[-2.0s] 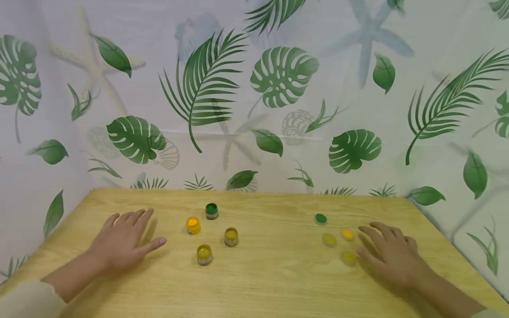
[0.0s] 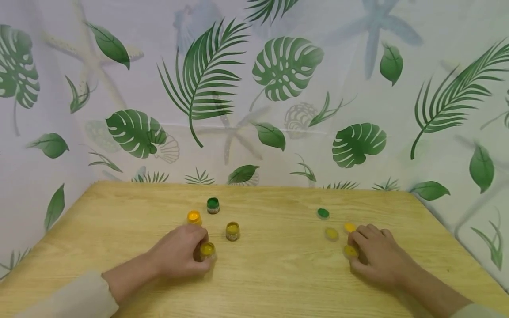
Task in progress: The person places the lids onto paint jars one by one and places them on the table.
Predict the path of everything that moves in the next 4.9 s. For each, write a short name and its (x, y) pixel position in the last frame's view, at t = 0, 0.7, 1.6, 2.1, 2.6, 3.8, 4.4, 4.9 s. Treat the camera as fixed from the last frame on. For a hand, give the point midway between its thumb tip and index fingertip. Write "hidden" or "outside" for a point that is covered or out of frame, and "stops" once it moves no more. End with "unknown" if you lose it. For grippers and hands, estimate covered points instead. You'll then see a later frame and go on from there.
olive-yellow paint jar: (208, 252) (224, 254) (259, 257) (263, 256) (264, 257) (269, 261) (269, 260) (270, 257)
olive-yellow jar lid: (351, 252) (328, 251) (287, 242) (282, 245) (274, 253) (270, 259) (269, 257) (271, 255)
left hand: (219, 247) (233, 248) (264, 252) (266, 251) (267, 253) (273, 261) (271, 257) (273, 255)
right hand: (350, 246) (329, 245) (294, 238) (286, 239) (282, 245) (277, 253) stops

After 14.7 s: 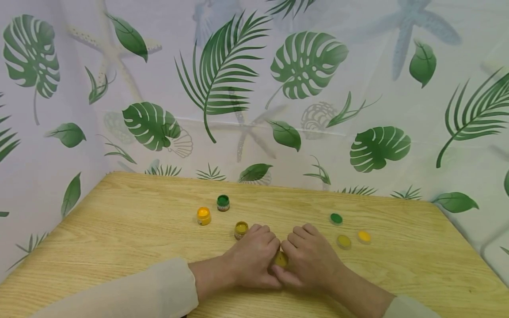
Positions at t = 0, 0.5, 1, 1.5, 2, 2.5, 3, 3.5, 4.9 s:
olive-yellow paint jar: (281, 261) (279, 260) (279, 263) (279, 259) (284, 234) (303, 189) stops
olive-yellow jar lid: (282, 259) (280, 258) (280, 261) (280, 257) (285, 230) (304, 185) stops
olive-yellow paint jar: (241, 230) (241, 230) (241, 230) (241, 230) (241, 230) (241, 230) (241, 230) (241, 230) (273, 254)
olive-yellow jar lid: (344, 241) (344, 241) (344, 241) (344, 241) (344, 241) (344, 241) (344, 241) (344, 240) (292, 245)
left hand: (284, 259) (284, 258) (282, 261) (279, 259) (274, 253) (256, 253) (220, 244) (238, 233) (274, 250)
right hand: (288, 252) (286, 252) (286, 255) (286, 255) (294, 245) (305, 246) (341, 245) (348, 239) (298, 241)

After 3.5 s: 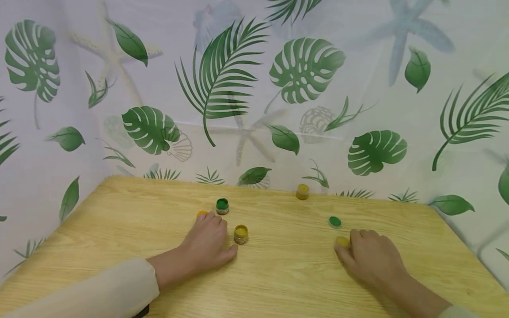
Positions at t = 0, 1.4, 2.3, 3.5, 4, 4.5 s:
olive-yellow paint jar: (241, 234) (273, 256) (275, 261) stops
olive-yellow jar lid: (343, 242) (291, 247) (276, 260) stops
left hand: (238, 236) (273, 253) (276, 261) stops
right hand: (347, 241) (297, 244) (283, 256) stops

